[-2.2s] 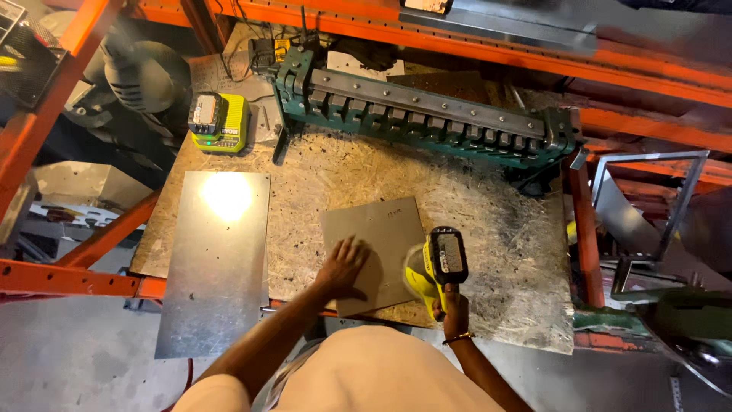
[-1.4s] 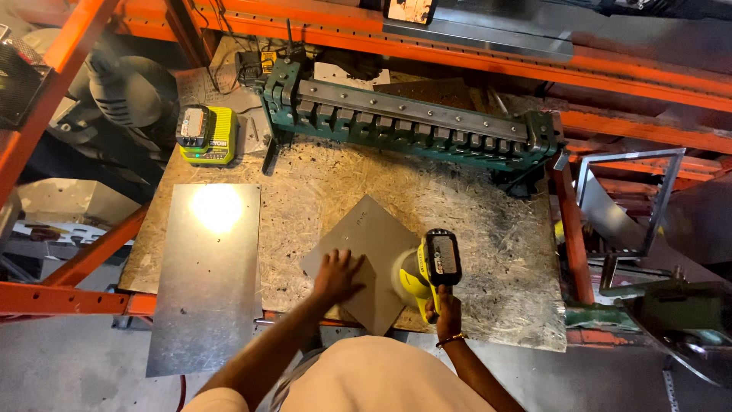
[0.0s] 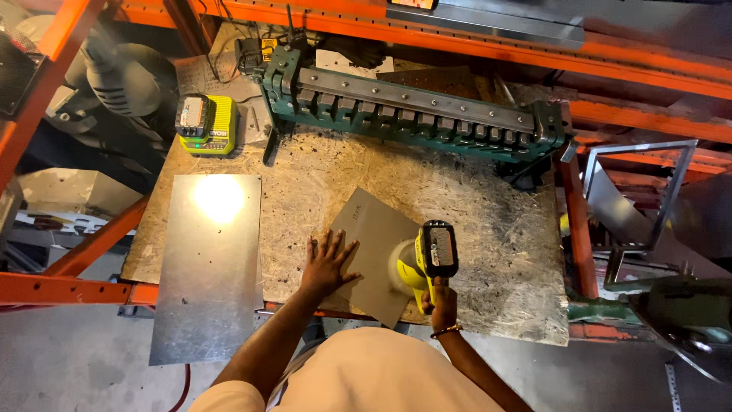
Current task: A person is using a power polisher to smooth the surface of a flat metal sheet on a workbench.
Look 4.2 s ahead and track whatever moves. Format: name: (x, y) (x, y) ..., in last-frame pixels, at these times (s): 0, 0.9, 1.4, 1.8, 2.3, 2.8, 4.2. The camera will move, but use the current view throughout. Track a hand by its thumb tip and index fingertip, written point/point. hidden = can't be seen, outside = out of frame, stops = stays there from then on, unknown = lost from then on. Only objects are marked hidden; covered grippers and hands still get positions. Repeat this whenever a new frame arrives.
yellow cordless power polisher: (426, 264) (427, 252) (412, 244) (399, 255) (410, 263) (400, 264) (429, 253)
right hand: (435, 273)/(423, 297) (434, 261)/(422, 283) (422, 252)/(412, 278) (408, 267)/(403, 292) (422, 277)/(413, 298) (413, 277)/(409, 297) (440, 264)/(425, 286)

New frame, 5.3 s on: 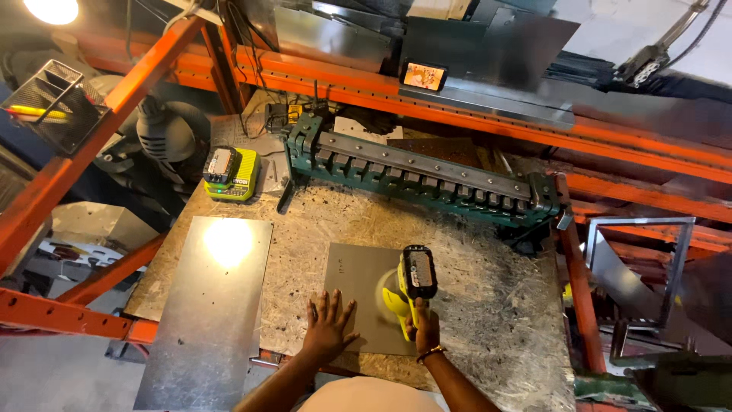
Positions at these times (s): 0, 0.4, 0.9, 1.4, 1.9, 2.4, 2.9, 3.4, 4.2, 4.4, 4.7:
yellow cordless power polisher: (409, 287) (395, 278) (410, 274) (411, 275) (418, 289) (401, 308) (417, 314) (408, 321) (433, 314) (433, 310) (431, 302)
right hand: (421, 297)/(409, 322) (406, 286)/(398, 311) (417, 281)/(406, 304) (421, 282)/(412, 306) (431, 297)/(421, 321) (412, 323)/(406, 348) (430, 330)/(416, 356) (420, 338)/(413, 363) (443, 328)/(429, 351) (441, 324)/(428, 347) (441, 313)/(426, 337)

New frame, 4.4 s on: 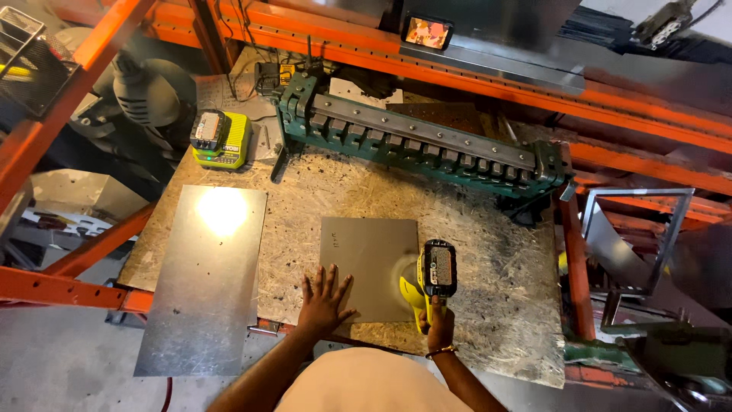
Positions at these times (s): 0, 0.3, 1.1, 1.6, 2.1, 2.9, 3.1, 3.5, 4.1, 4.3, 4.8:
yellow cordless power polisher: (429, 282) (427, 273) (385, 262) (390, 253) (387, 266) (402, 282) (417, 282) (431, 275) (443, 281) (436, 281) (413, 290)
left hand: (358, 310)/(351, 274) (356, 314)/(351, 278) (354, 321)/(348, 284) (354, 326)/(351, 301) (345, 301)/(347, 246) (354, 301)/(343, 245) (354, 301)/(342, 246) (354, 296)/(341, 246) (355, 288)/(339, 246) unknown
right hand: (437, 295)/(423, 317) (437, 284)/(422, 307) (393, 269)/(386, 295) (399, 259)/(389, 284) (396, 274)/(389, 297) (412, 292)/(401, 317) (425, 294)/(410, 316) (440, 283)/(426, 309) (453, 291)/(436, 312) (447, 290)/(431, 313) (425, 305)/(416, 328)

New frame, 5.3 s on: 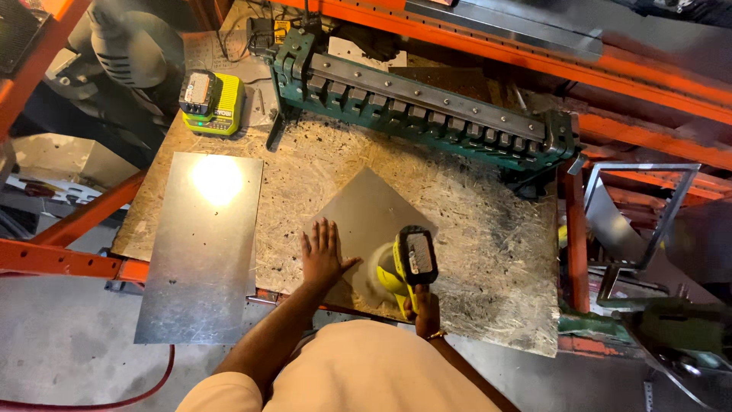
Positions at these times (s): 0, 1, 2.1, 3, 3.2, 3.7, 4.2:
yellow cordless power polisher: (406, 269) (407, 256) (410, 241) (407, 233) (403, 241) (416, 252) (415, 248)
left hand: (362, 260)/(333, 221) (357, 258)/(361, 235) (365, 284)/(361, 247) (364, 291)/(360, 248) stops
right hand: (417, 285)/(408, 309) (415, 267)/(401, 292) (419, 248)/(404, 275) (419, 242)/(405, 266) (414, 250)/(404, 273) (424, 265)/(410, 286) (425, 259)/(412, 281)

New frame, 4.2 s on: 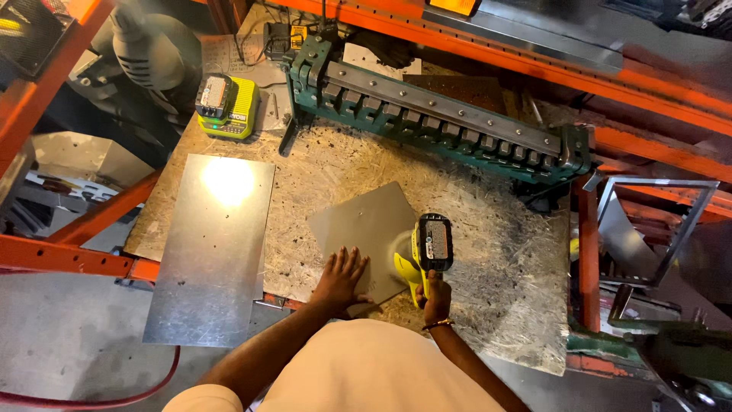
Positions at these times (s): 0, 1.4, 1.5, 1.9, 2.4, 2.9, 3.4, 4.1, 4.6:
yellow cordless power polisher: (422, 256) (430, 253) (435, 254) (437, 253) (431, 252) (426, 257) (410, 267) (412, 267) (419, 261)
square grey metal sheet: (373, 246) (366, 252) (365, 252) (362, 255) (361, 256) (362, 255) (367, 248) (369, 241) (367, 240)
left hand: (372, 300)/(367, 254) (369, 277)/(358, 231) (369, 278)/(356, 233) (370, 280)/(352, 236) (370, 281)/(350, 238) (371, 280)/(352, 237) (364, 257)/(352, 230) (343, 282)/(356, 233) (359, 283)/(357, 237)
right hand: (432, 268)/(418, 290) (438, 264)/(421, 286) (441, 263)/(423, 286) (445, 261)/(426, 285) (439, 259)/(423, 286) (436, 268)/(422, 291) (423, 282)/(414, 300) (422, 283)/(413, 303) (428, 273)/(413, 296)

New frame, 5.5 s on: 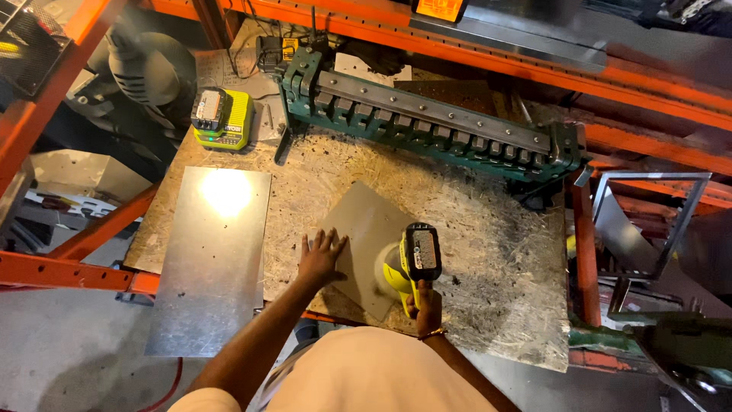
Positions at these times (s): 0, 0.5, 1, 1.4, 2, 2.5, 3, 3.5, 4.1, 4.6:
yellow cordless power polisher: (411, 267) (407, 265) (412, 263) (412, 263) (417, 267) (423, 267) (436, 260) (439, 258) (416, 276) (404, 279)
square grey metal sheet: (366, 251) (376, 264) (377, 266) (382, 262) stops
left hand: (345, 280)/(347, 238) (357, 312)/(358, 284) (342, 294)/(362, 246) (350, 296)/(360, 245) (355, 294)/(360, 243) (357, 296)/(360, 244) (358, 298)/(359, 245) (361, 296)/(361, 245) (366, 294)/(362, 245) (354, 295)/(360, 244)
right hand: (419, 278)/(408, 300) (415, 276)/(404, 300) (424, 273)/(413, 296) (418, 273)/(407, 299) (425, 278)/(411, 304) (430, 279)/(416, 302) (445, 270)/(430, 291) (445, 265)/(429, 290) (425, 286)/(412, 310) (416, 292)/(408, 313)

